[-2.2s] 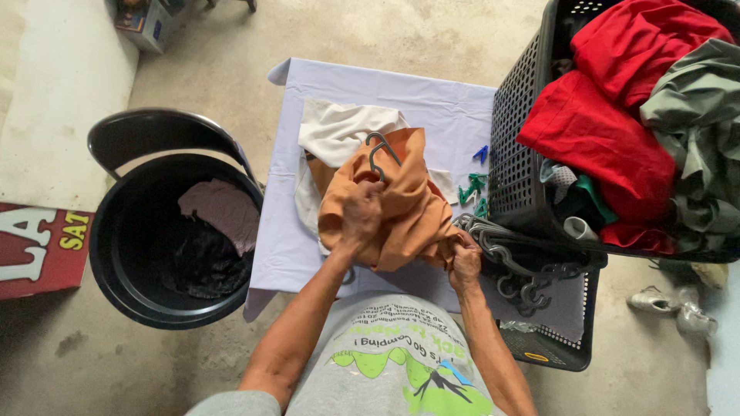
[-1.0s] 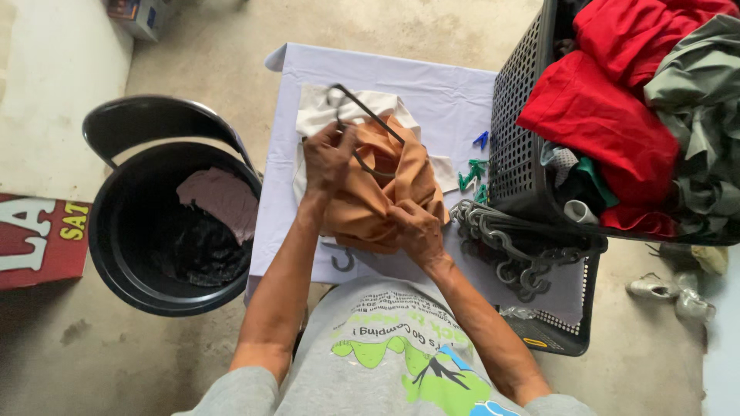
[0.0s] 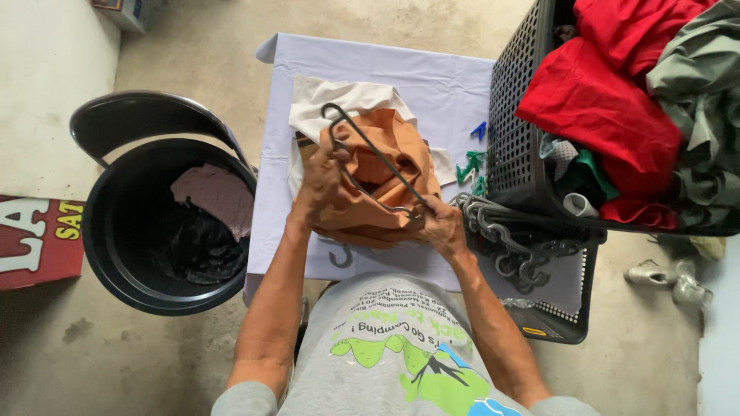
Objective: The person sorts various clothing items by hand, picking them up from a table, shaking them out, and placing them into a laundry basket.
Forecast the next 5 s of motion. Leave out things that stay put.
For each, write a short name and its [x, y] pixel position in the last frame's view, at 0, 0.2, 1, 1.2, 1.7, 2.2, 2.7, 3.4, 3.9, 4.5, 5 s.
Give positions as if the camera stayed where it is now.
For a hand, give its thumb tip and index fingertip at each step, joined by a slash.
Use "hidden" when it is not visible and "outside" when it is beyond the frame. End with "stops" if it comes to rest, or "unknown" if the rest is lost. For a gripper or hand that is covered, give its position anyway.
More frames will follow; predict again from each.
orange-brown shirt: [379, 179] [377, 178] [375, 172] [377, 170] [382, 178] [380, 182] [380, 182] [380, 182] [380, 182] [380, 173] [364, 159]
grey plastic hanger: [372, 171] [389, 167] [372, 197] [373, 187] [463, 131] [408, 175] [448, 213] [521, 242] [505, 239] hidden hidden
left hand: [341, 151]/[347, 131] [355, 188]/[356, 183] [356, 195]/[364, 175] [348, 184]/[350, 181] [357, 195]/[345, 160] [386, 173]/[394, 170] [432, 213]/[438, 213] [507, 251]/[513, 253] [464, 242]/[465, 244] [361, 187]/[360, 183] [332, 156]/[329, 159]
right hand: [421, 214]/[413, 202] [437, 203]/[431, 199] [449, 196]/[440, 190] [446, 189]/[438, 182] [464, 188]/[461, 184] [473, 201]/[463, 185] [536, 241]/[563, 236] [519, 281]/[530, 274] [533, 265]/[535, 261] [527, 231]/[528, 228] [397, 220]/[401, 213]

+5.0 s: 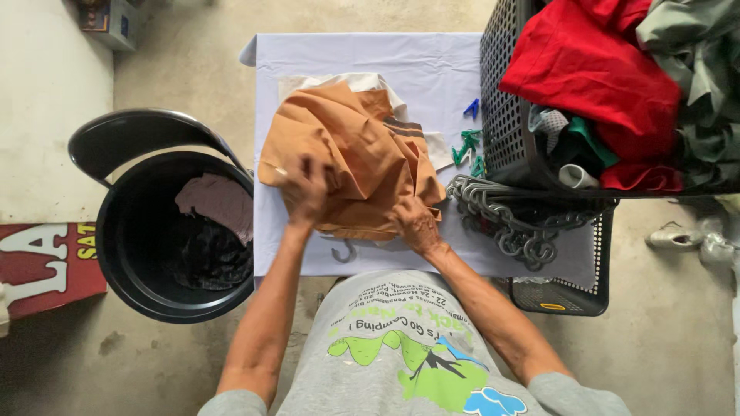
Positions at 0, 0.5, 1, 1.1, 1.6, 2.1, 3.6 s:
orange-brown shirt: [349, 159] [354, 165] [360, 149] [366, 138] [369, 121] [377, 114] [368, 178]
left hand: [314, 161]/[312, 164] [352, 243]/[350, 221] [327, 115]/[309, 111] [324, 98]/[308, 98] [266, 77]/[262, 83] [264, 65]/[271, 85] [353, 123]/[353, 114]
right hand: [390, 217]/[393, 209] [381, 228]/[385, 221] [411, 160]/[410, 112] [426, 124]/[419, 116] [456, 106]/[462, 77] [502, 66]/[483, 58] [379, 118]/[374, 117]

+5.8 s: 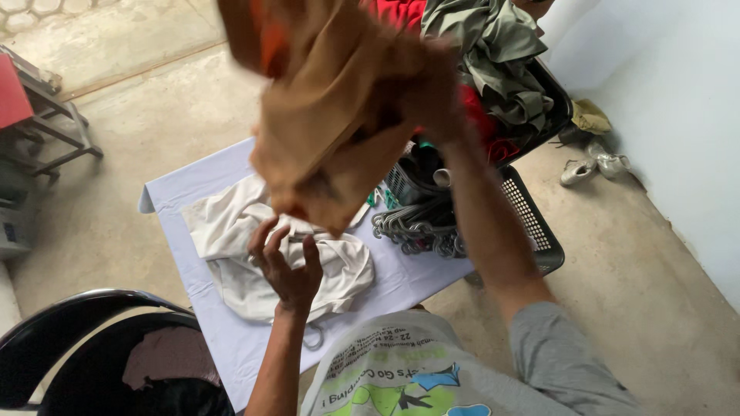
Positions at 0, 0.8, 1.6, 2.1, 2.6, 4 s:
orange-brown shirt: [335, 110] [438, 59] [420, 79] [420, 81] [433, 69] [435, 76]
left hand: [308, 234]/[285, 228] [446, 101]/[433, 53] [450, 57]/[438, 34] [364, 107]/[329, 111] [436, 113]/[416, 72] [399, 149]/[366, 114]
right hand: [386, 84]/[390, 69] [459, 96]/[437, 72] [434, 100]/[451, 59] [444, 98]/[453, 58] [449, 95]/[456, 59] [456, 137]/[456, 126]

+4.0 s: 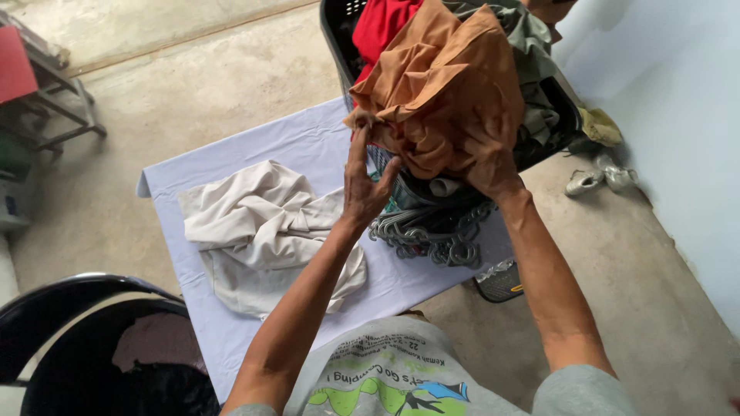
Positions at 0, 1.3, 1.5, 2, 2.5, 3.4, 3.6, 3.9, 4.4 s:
orange-brown shirt: [437, 87] [447, 88] [458, 87] [455, 106] stops
off-white garment: [268, 235] [268, 235] [268, 235] [254, 242] [270, 241] [242, 245] [232, 249] [243, 252] [248, 244]
grey plastic hanger: [302, 337] [302, 337] [302, 337] [302, 337] [299, 332] [266, 318] [256, 299] [260, 265] [275, 239]
light green clothespin: hidden hidden hidden hidden hidden hidden hidden [265, 290] [274, 265]
left hand: [397, 161]/[365, 124] [442, 157]/[423, 119] [397, 208]/[380, 174] [280, 296]/[260, 290] [301, 327]/[284, 334] [267, 300]/[265, 307] [239, 283]/[244, 287] [236, 276]/[223, 278] [273, 264]/[262, 259]
right hand: [456, 149]/[456, 138] [438, 103]/[463, 54] [450, 95]/[482, 50] [280, 252]/[277, 246] [317, 325]/[309, 317] [288, 308]/[275, 299] [274, 287]/[271, 283] [283, 254]/[279, 251] [296, 228]/[291, 231]

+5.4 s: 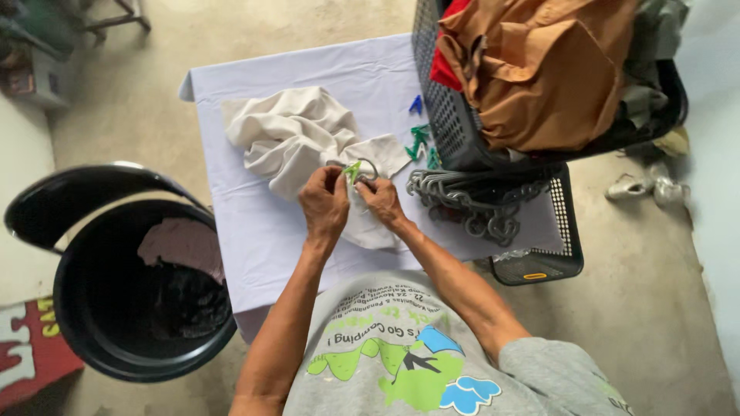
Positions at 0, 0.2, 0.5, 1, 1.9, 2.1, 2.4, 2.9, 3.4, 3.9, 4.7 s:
off-white garment: [306, 148] [305, 150] [306, 143] [309, 159] [273, 186] [269, 192] [265, 200] [279, 191] [293, 166] [333, 137] [329, 151]
grey plastic hanger: [361, 173] [385, 172] [382, 196] [356, 188] [315, 215] [300, 219] [287, 218] [329, 192] [366, 151] [457, 164] [472, 198]
light green clothespin: [353, 172] [383, 155] [414, 166] stops
left hand: [343, 175]/[342, 173] [379, 153]/[377, 152] [405, 133]/[399, 114] [333, 185]/[314, 179] [288, 205]/[283, 203] [272, 201]/[266, 202] [245, 195]/[236, 190] [223, 174]/[218, 173] [290, 179]/[284, 183] [374, 167]/[368, 166] [378, 152]/[369, 157]
right hand: [359, 186]/[356, 185] [369, 188]/[370, 191] [377, 187]/[377, 191] [366, 190]/[363, 176] [338, 216]/[331, 206] [325, 213]/[323, 207] [319, 215]/[319, 208] [368, 205]/[361, 199] [403, 186]/[398, 180] [464, 208]/[462, 200] [510, 220]/[511, 217]

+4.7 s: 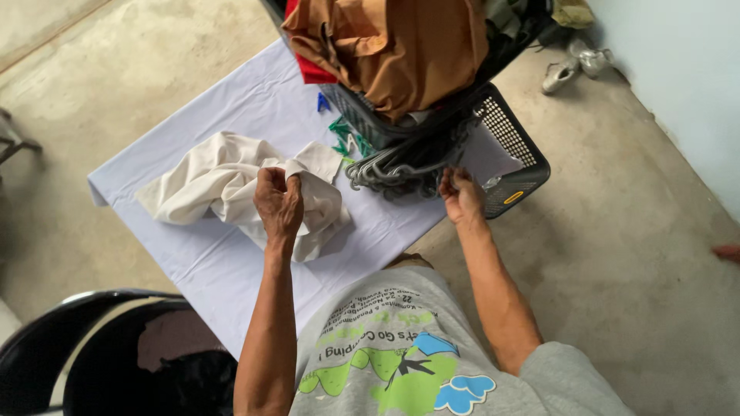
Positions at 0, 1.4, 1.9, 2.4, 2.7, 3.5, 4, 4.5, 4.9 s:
off-white garment: [243, 191] [231, 197] [235, 200] [238, 216] [244, 209] [238, 209] stops
left hand: [292, 170]/[286, 178] [249, 199]/[245, 195] [256, 250]/[255, 250] [255, 277]/[255, 277] [263, 270]/[262, 274] [262, 244]/[258, 245] [289, 237]/[284, 238] [264, 243]/[253, 231] [286, 242]/[274, 229]
right hand: [455, 172]/[454, 169] [274, 181]/[273, 178] [245, 163]/[245, 153] [270, 184]/[263, 167] [308, 248]/[292, 234] [281, 210]/[286, 217] [273, 211]/[283, 225] [299, 221]/[281, 206] [286, 228]/[270, 219]

